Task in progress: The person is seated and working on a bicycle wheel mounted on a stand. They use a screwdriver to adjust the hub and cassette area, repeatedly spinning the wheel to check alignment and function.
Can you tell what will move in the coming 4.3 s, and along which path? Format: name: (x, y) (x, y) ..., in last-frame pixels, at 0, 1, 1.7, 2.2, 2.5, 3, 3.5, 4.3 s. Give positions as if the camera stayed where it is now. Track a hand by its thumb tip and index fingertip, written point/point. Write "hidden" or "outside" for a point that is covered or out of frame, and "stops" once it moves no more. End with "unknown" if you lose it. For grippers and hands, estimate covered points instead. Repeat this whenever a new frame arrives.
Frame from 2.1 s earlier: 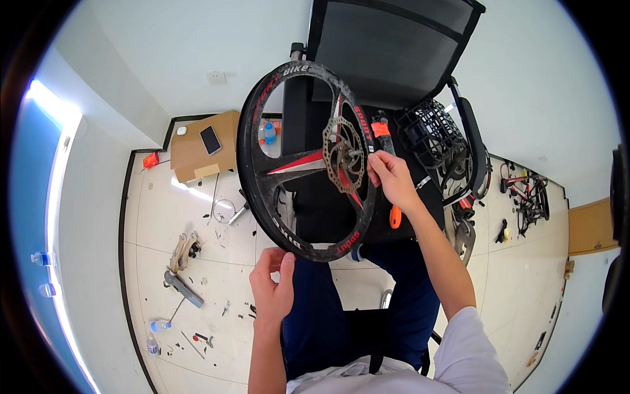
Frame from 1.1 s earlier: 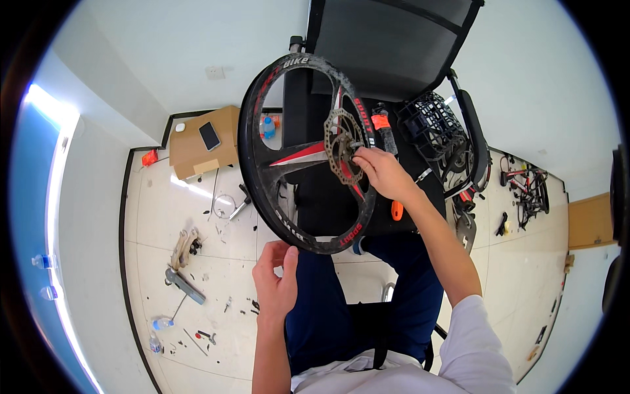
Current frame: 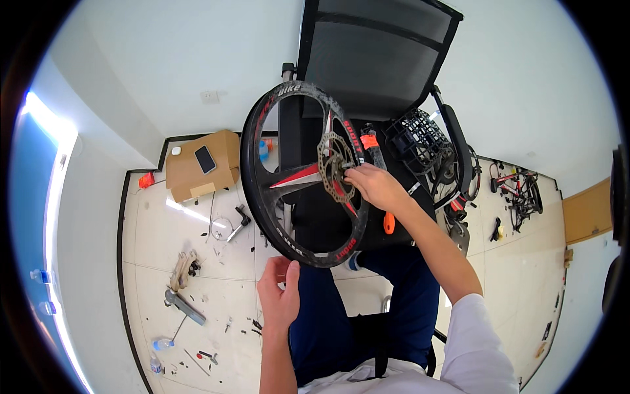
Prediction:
right hand: (349, 180)/(351, 175) (350, 172)/(350, 186) (361, 171)/(363, 177) (348, 175)/(349, 192) (350, 180)/(353, 183) (360, 181)/(356, 175) (352, 176)/(352, 188) (358, 173)/(359, 170)

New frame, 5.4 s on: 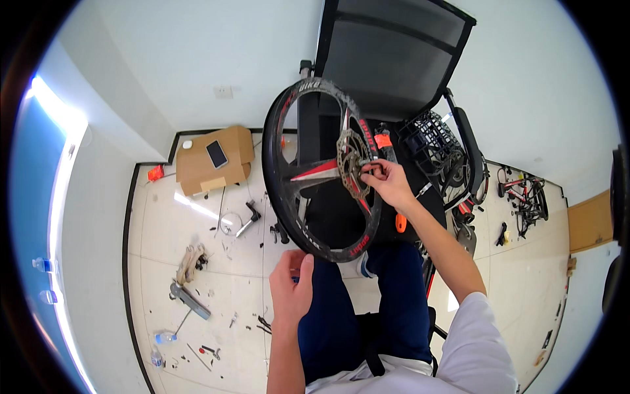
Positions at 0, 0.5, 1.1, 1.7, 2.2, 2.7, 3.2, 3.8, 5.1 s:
black and red three-spoke bicycle wheel with brake disc: (331, 168) (331, 170) (330, 173) (331, 173) (341, 173) (344, 154) (334, 165) stops
left hand: (309, 259)/(307, 259) (310, 258)/(308, 259) (312, 258)/(310, 258) (302, 259)/(301, 258) (266, 262)/(258, 265) (227, 269)/(211, 252) (339, 275)/(331, 267) (328, 278)/(319, 268) (324, 276)/(315, 268)
right hand: (361, 179)/(363, 177) (358, 177)/(363, 177) (359, 178)/(363, 176) (359, 179)/(362, 177) (365, 180)/(363, 170) (370, 156)/(370, 155) (362, 172)/(363, 166) (360, 174)/(362, 178) (360, 173)/(364, 173)

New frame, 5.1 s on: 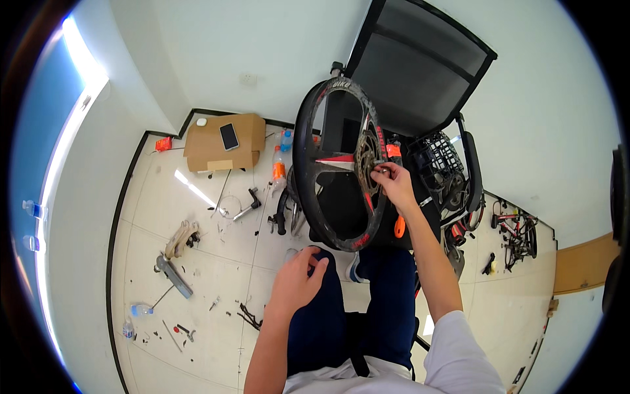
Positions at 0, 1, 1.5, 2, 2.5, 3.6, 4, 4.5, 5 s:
left hand: (325, 261)/(317, 254) (324, 262)/(315, 253) (324, 262)/(315, 253) (327, 263)/(319, 254) (324, 260)/(316, 252) (331, 219)/(332, 230) (337, 197)/(339, 220) (342, 189)/(343, 216) (325, 173)/(326, 201)

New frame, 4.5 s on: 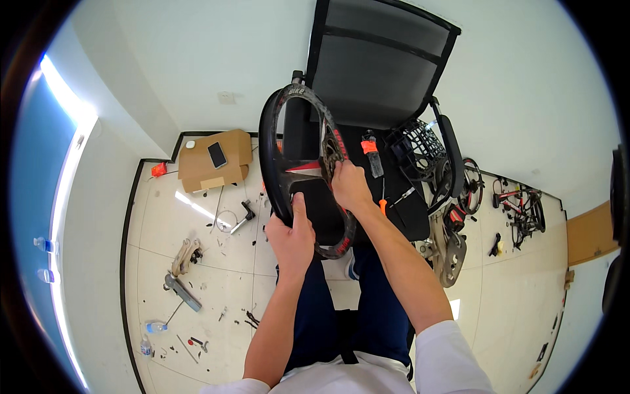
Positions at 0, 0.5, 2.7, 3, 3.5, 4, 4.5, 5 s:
black and red three-spoke bicycle wheel with brake disc: (312, 169) (309, 171) (303, 186) stops
left hand: (298, 196)/(303, 220) (278, 183)/(284, 209) (271, 220)/(275, 228) (266, 221)/(271, 227) stops
right hand: (337, 163)/(341, 172) (334, 175)/(343, 175) (337, 183)/(338, 191) (334, 187)/(336, 193) (332, 186)/(331, 196) (333, 188)/(340, 188) (334, 188)/(336, 198) (332, 189)/(333, 196)

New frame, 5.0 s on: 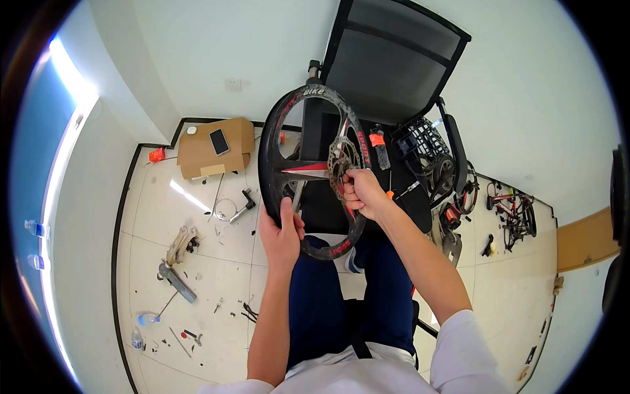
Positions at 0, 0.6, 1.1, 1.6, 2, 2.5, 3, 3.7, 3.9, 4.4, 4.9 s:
right hand: (348, 175)/(349, 181) (356, 172)/(357, 182) (349, 175)/(352, 184) (353, 177)/(361, 181) (350, 172)/(353, 185) (346, 179)/(350, 177) (352, 176)/(355, 189) (349, 177)/(356, 176) (353, 174)/(361, 174) (351, 172)/(354, 183) (352, 176)/(359, 176)

